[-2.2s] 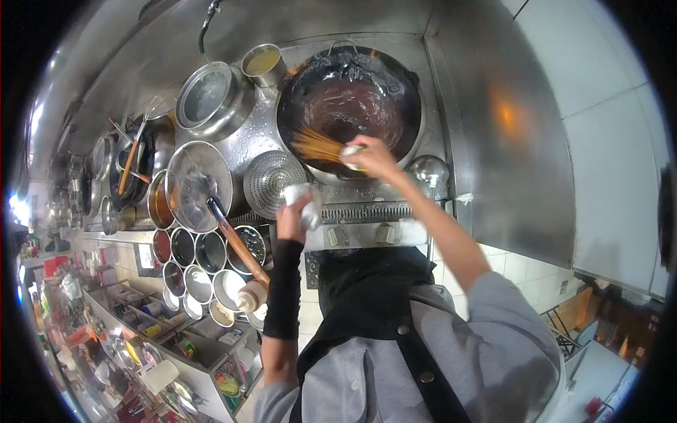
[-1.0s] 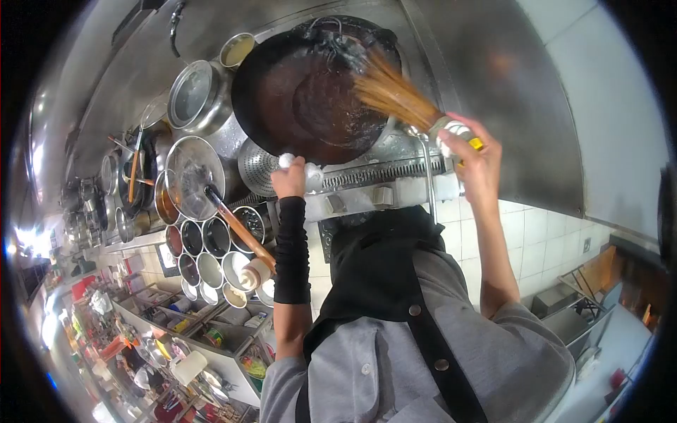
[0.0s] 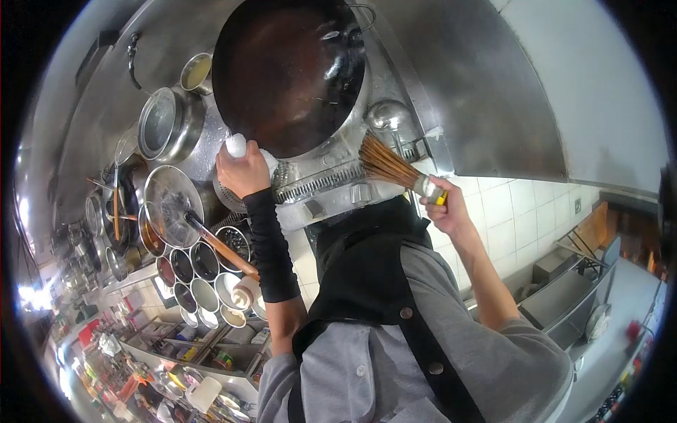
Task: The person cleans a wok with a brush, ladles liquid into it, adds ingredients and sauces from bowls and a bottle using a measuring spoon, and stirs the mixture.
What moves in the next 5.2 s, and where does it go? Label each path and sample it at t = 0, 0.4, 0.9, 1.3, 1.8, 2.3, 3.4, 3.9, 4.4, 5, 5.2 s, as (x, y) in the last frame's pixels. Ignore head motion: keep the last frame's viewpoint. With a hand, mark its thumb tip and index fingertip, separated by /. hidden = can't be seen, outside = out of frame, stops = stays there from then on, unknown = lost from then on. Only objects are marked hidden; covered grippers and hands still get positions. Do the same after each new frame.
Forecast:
large black wok: (289, 74) (292, 73) (278, 100) (284, 82) stops
bamboo wok brush: (400, 171) (383, 157) (338, 170) stops
white cloth: (249, 151) (247, 147) (267, 164) (303, 151) (280, 210) (283, 215) stops
long steel ladle: (396, 137) (396, 137) (420, 149) (375, 78) (173, 134) (163, 133) (242, 119) (240, 99) (149, 135) (151, 150) (167, 146)
left hand: (249, 144)/(231, 142) (248, 140)/(226, 137) (250, 160)/(253, 172) (279, 145)/(296, 153) (285, 214)/(269, 215) (281, 247)/(255, 237) (272, 223)/(259, 198) (295, 155)/(295, 149) (250, 250)/(243, 227) (209, 289)/(201, 270) (220, 281)/(212, 260)
right hand: (433, 176)/(427, 184) (396, 174)/(397, 169) (434, 214)/(446, 223) (409, 186)/(413, 185) (204, 176)/(199, 171) (154, 150)/(155, 152) (263, 148)/(261, 150) (279, 161)/(272, 146) (156, 153)/(159, 153) (153, 155)/(157, 159) (174, 157)/(174, 164)

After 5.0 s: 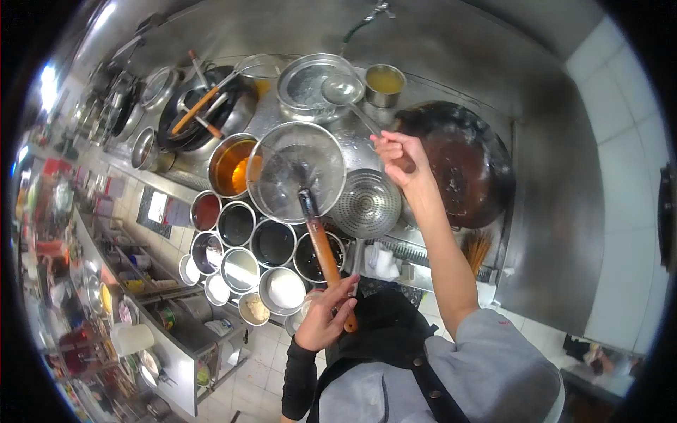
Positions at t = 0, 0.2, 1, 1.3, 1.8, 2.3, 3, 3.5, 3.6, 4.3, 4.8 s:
long steel ladle: (362, 116) (414, 144) (474, 164) (370, 102) (334, 105) (427, 154) (481, 169) (342, 92) (333, 93) (418, 147) (498, 205)
left hand: (354, 301)/(356, 278) (379, 302)/(383, 278) (398, 307)/(402, 286) (360, 306)/(362, 281) (327, 313)/(325, 291) (388, 310)/(392, 288) (394, 308)/(399, 287) (337, 310)/(336, 286) (330, 312)/(329, 289) (407, 261)/(413, 241) (453, 236)/(456, 232)
right hand: (385, 131)/(379, 137) (436, 171)/(428, 174) (481, 238)/(485, 219) (385, 142)/(384, 143) (351, 112)/(353, 118) (448, 182)/(441, 186) (483, 240)/(489, 221) (347, 118)/(351, 123) (338, 109)/(341, 113) (440, 174)/(435, 178) (502, 244)/(499, 246)

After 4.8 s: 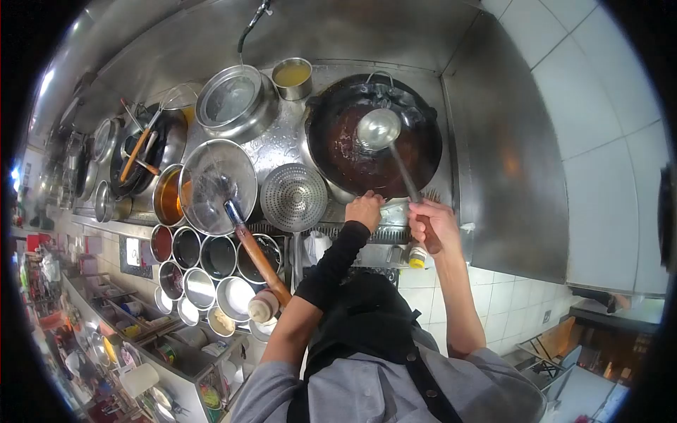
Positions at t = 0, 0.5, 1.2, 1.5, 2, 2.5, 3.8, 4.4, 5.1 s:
long steel ladle: (398, 162) (292, 111) (206, 125) (220, 125) (359, 147) (370, 132) (248, 128) (413, 177) (469, 219)
left hand: (377, 206)/(380, 202) (345, 279)/(347, 253) (243, 313)/(237, 292) (261, 307)/(260, 286) (316, 300)/(321, 276) (300, 300)/(300, 277) (273, 298)/(274, 278) (379, 241)/(379, 223) (386, 207)/(387, 201)
right hand: (415, 203)/(412, 206) (336, 172)/(332, 148) (238, 118)/(242, 120) (259, 126)/(259, 133) (392, 178)/(386, 181) (400, 211)/(401, 182) (286, 138)/(285, 146) (434, 218)/(427, 217) (462, 280)/(467, 262)

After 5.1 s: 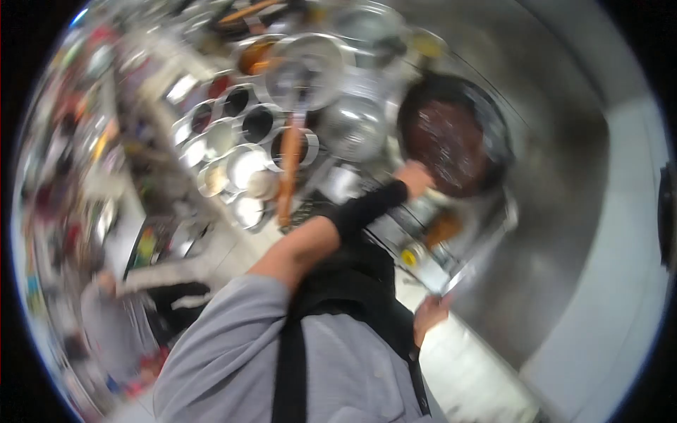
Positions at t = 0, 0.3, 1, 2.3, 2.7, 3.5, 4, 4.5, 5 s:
long steel ladle: (481, 252) (455, 255) hidden hidden hidden (444, 256) (444, 256) (441, 253) (496, 220)
small steel bowl: hidden (108, 215) (108, 215) (107, 215) (117, 220) (216, 148) (442, 125) (483, 106) (439, 103)
left hand: (424, 188)/(428, 185) (390, 235)/(399, 218) (134, 251)/(135, 240) (110, 225)/(113, 227) (120, 230)/(122, 230) (176, 156)/(175, 161) (440, 113)/(437, 105) (481, 108)/(481, 105) (430, 88)/(421, 90)
right hand: (437, 298)/(452, 286) (408, 290)/(425, 287) (238, 184)/(237, 163) (125, 176)/(123, 176) (139, 189)/(135, 186) (260, 262)/(253, 241) (441, 293)/(442, 285) (406, 286)/(401, 290) (455, 268)/(467, 263)

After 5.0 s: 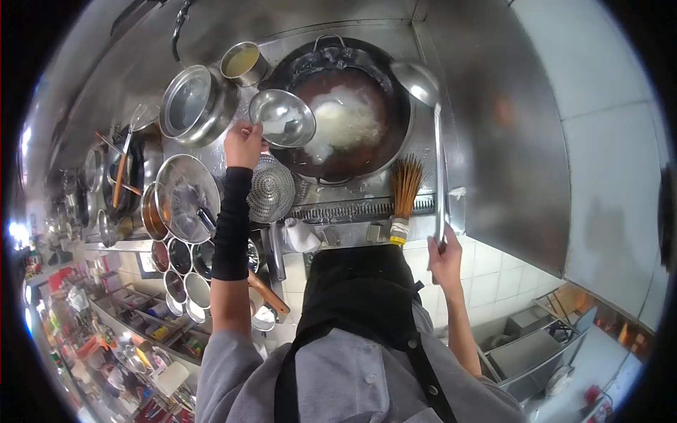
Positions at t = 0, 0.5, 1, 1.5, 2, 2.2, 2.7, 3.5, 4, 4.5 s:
long steel ladle: (438, 143) (373, 114) (355, 126) (365, 145) (387, 155) (404, 144) (376, 110) (354, 134) (368, 156) (408, 142)
small steel bowl: (282, 118) (244, 140) (270, 134) (323, 127) (325, 123) (312, 117) (266, 131) (295, 131) (299, 127) (238, 157)
left hand: (259, 122)/(256, 131) (242, 148)/(243, 160) (263, 136)/(263, 146) (301, 123)/(300, 128) (309, 126)/(302, 119) (298, 127)/(293, 118) (259, 132)/(253, 134) (282, 128)/(282, 136) (292, 125)/(286, 123) (234, 177)/(232, 185)
right hand: (431, 238)/(439, 221) (368, 171)/(370, 165) (361, 167)/(355, 164) (384, 226)/(380, 222) (414, 256)/(419, 227) (421, 233)/(422, 207) (380, 168)/(381, 164) (365, 207)/(361, 201) (398, 260)/(403, 229) (422, 228)/(427, 201)

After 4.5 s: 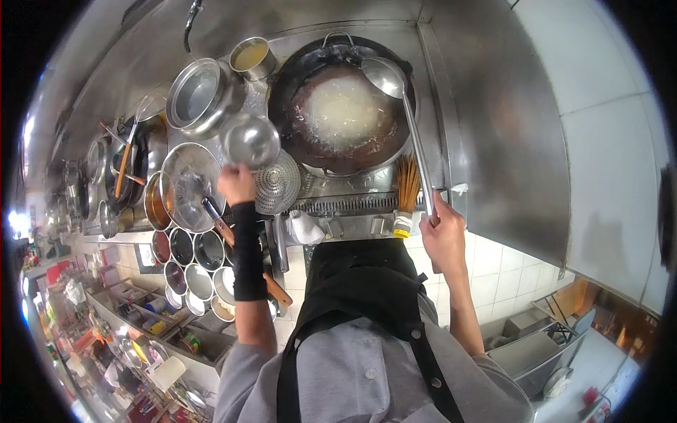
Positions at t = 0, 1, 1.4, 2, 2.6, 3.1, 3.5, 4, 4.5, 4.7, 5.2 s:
long steel ladle: (414, 135) (372, 103) (364, 113) (371, 135) (394, 144) (408, 120) (390, 122) (385, 128) (383, 135) (398, 134) (409, 112)
small steel bowl: (250, 142) (268, 178) (258, 178) (320, 126) (337, 107) (313, 95) (279, 98) (325, 123) (332, 104) (323, 95) (274, 87)
left hand: (243, 164)/(240, 173) (265, 196)/(262, 203) (240, 200)/(236, 203) (292, 117)/(286, 128) (321, 98)/(303, 95) (292, 104)/(288, 94) (268, 107)/(257, 100) (300, 116)/(291, 123) (307, 99)/(300, 99) (307, 101)/(300, 92) (248, 103)/(246, 88)
right hand: (428, 215)/(433, 189) (389, 161)/(387, 156) (376, 160)/(377, 162) (394, 197)/(392, 197) (413, 237)/(413, 210) (417, 187)/(422, 164) (398, 178)/(397, 179) (401, 194)/(398, 191) (411, 231)/(410, 202) (420, 225)/(427, 190) (427, 209)/(434, 181)

